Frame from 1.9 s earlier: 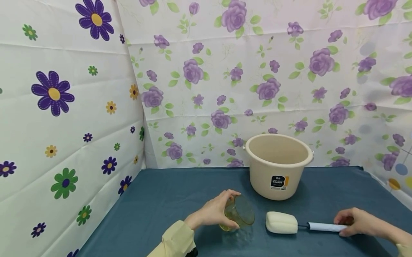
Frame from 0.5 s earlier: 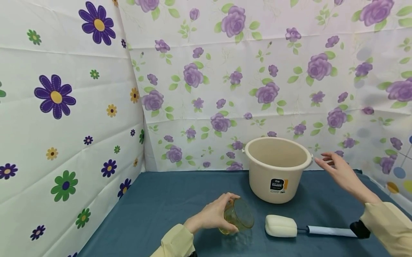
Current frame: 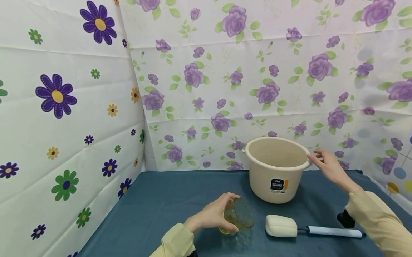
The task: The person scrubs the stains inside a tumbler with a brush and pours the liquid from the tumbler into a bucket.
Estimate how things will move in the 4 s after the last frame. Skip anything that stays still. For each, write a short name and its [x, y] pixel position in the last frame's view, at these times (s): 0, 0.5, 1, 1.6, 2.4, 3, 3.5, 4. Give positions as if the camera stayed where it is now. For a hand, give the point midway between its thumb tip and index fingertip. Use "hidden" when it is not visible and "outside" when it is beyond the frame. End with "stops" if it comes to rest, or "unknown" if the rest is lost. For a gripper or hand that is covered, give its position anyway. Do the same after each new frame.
yellowish glass tumbler: [237, 216] [237, 216] [237, 216] [236, 217] [235, 205] [233, 192] [229, 177] [229, 168]
left hand: [237, 209] [236, 209] [237, 209] [235, 209] [234, 198] [230, 183] [225, 167] [225, 159]

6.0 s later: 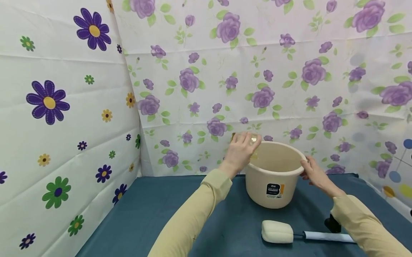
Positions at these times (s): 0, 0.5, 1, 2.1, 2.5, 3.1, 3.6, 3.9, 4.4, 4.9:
yellowish glass tumbler: [248, 148] [255, 142] [241, 150] [230, 161] [228, 173] [232, 199] [234, 210] [237, 220] [239, 226] [238, 227]
left hand: [250, 142] [259, 142] [243, 145] [227, 156] [225, 166] [229, 191] [230, 202] [233, 210] [235, 217] [233, 220]

